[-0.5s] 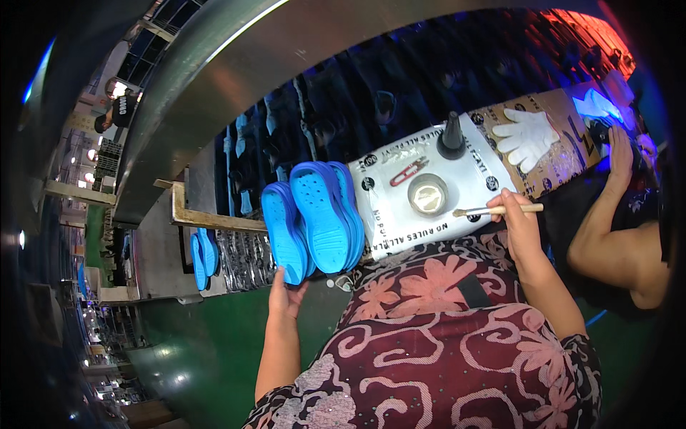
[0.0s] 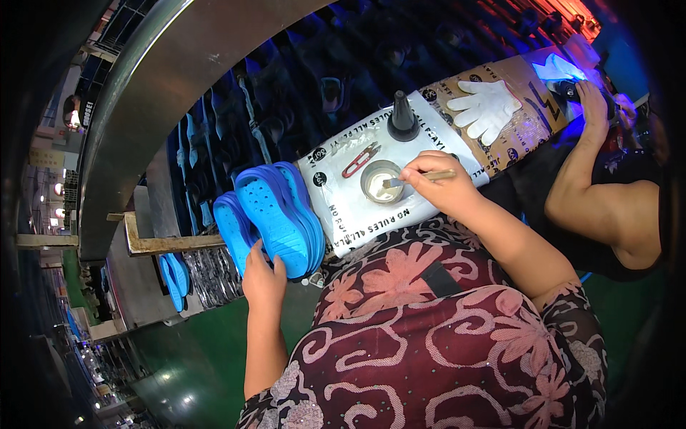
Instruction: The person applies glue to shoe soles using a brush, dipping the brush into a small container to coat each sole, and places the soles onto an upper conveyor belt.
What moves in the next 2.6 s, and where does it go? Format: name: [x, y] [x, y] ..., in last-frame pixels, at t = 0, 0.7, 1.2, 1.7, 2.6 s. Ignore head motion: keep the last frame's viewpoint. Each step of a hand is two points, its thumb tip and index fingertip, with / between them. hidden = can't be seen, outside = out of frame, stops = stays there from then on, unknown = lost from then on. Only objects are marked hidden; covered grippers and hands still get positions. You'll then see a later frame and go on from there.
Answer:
wooden-handled glue brush: [420, 178] [428, 171] [420, 182] [432, 169] [413, 203]
stack of blue shoe soles: [274, 221] [283, 226] [243, 207] [242, 190] [264, 166]
left hand: [274, 258]/[257, 240] [281, 266]/[281, 252] [292, 241]/[281, 224] [303, 220]/[287, 205] [334, 207]/[310, 187]
right hand: [407, 174]/[409, 175] [423, 155]/[416, 170] [409, 173]/[406, 183] [419, 160]/[415, 169] [403, 200]/[401, 200]

